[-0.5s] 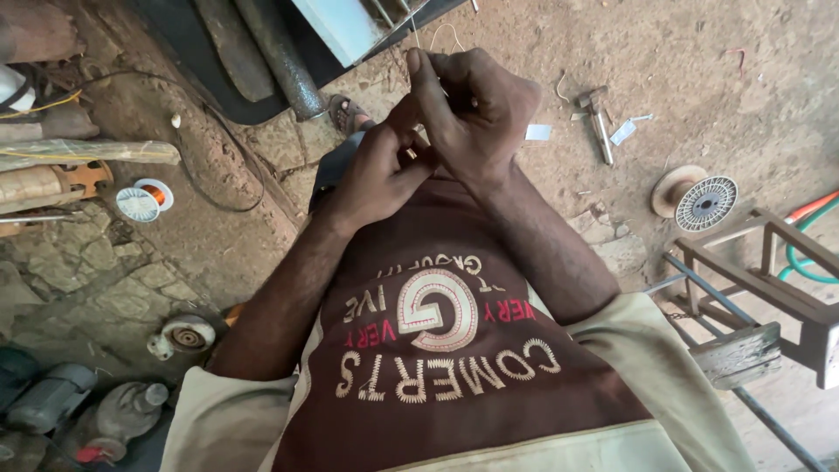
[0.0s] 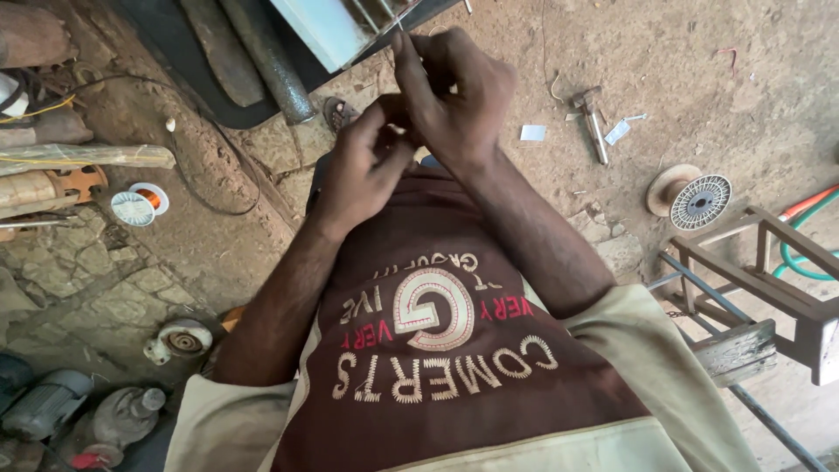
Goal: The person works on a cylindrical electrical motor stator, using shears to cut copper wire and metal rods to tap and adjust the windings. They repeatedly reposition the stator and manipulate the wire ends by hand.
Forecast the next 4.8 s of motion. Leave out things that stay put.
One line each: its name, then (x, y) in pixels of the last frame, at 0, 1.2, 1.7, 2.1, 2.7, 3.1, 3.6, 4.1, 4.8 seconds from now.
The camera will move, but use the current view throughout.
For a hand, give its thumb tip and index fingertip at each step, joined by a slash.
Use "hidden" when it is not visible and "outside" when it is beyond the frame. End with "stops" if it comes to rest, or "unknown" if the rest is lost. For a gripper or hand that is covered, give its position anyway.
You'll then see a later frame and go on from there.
thin white binding string: (409, 47) (379, 122) (374, 122) (366, 131) (342, 123) (343, 110) (322, 106) (317, 96) (311, 108)
left hand: (415, 142)/(419, 116) (361, 182)/(364, 172) (370, 185)/(371, 174) (364, 182)/(367, 171) (334, 180)/(341, 174) (328, 184)/(336, 172) (311, 184)/(320, 156) (325, 174)/(326, 129) (321, 167)/(323, 112)
right hand: (401, 42)/(416, 60) (385, 37)/(414, 70) (368, 24)/(399, 60) (365, 9)/(381, 15) (349, 90)/outside (365, 82)/outside (363, 93)/outside (365, 97)/outside (359, 96)/outside

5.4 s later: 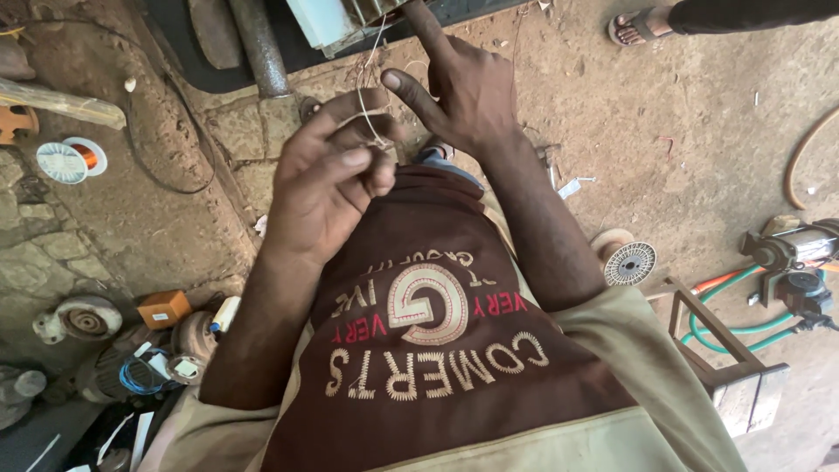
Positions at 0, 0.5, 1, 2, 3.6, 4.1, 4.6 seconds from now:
thin white binding string: (361, 89) (402, 89) (349, 82) (370, 74) (378, 79) (370, 82) (354, 82)
left hand: (365, 158)/(378, 103) (395, 144)/(412, 131) (367, 128)/(389, 113) (386, 127)/(383, 80) (387, 126)/(379, 76) (381, 128)/(375, 81) (367, 124)/(364, 77)
right hand: (383, 88)/outside (383, 88)/(404, 1) (379, 92)/(401, 3) (380, 86)/outside (415, 63)/outside unknown

